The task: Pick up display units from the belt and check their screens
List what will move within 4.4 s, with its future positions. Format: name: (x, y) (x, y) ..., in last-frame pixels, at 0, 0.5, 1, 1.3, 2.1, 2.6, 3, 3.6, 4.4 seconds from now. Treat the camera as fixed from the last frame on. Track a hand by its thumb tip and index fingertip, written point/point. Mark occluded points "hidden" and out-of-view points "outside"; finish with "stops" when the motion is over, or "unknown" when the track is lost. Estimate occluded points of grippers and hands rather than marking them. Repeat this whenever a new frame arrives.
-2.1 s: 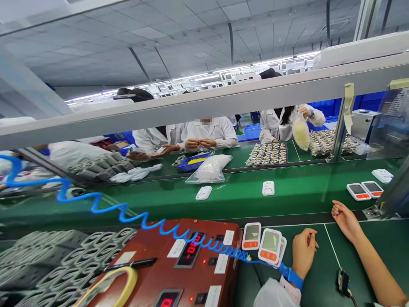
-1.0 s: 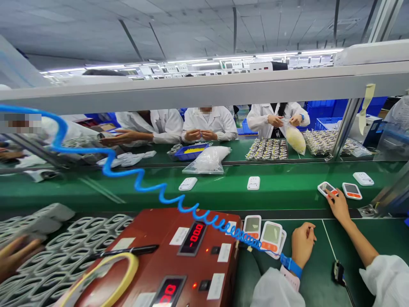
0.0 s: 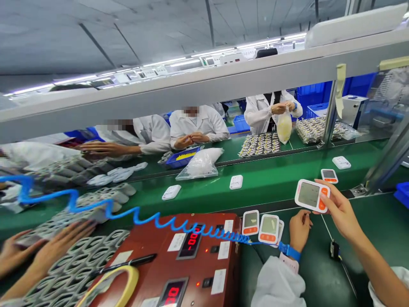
white and orange display unit: (329, 176) (329, 176) (329, 176) (329, 176) (329, 176) (329, 176) (268, 187) (267, 196) (327, 170)
left hand: (307, 215)/(313, 214) (307, 214)/(313, 218) (307, 215)/(313, 223) (308, 215)/(313, 222) (306, 214)/(312, 213) (308, 216)/(313, 214) (308, 218)/(312, 218) (307, 215)/(313, 214) (307, 215)/(313, 225)

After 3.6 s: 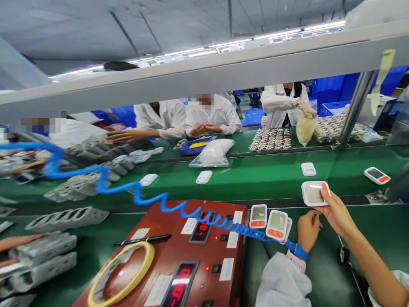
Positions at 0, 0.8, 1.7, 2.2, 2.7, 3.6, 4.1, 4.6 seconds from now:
white and orange display unit: (316, 194) (373, 186) (361, 188) (360, 187) (358, 187) hidden hidden hidden
left hand: (317, 217)/(323, 216) (316, 216)/(322, 227) (317, 216)/(322, 226) (317, 216)/(321, 226) (316, 216)/(321, 226) (317, 216)/(322, 216) stops
right hand: (321, 190)/(314, 187) (340, 197)/(335, 186) stops

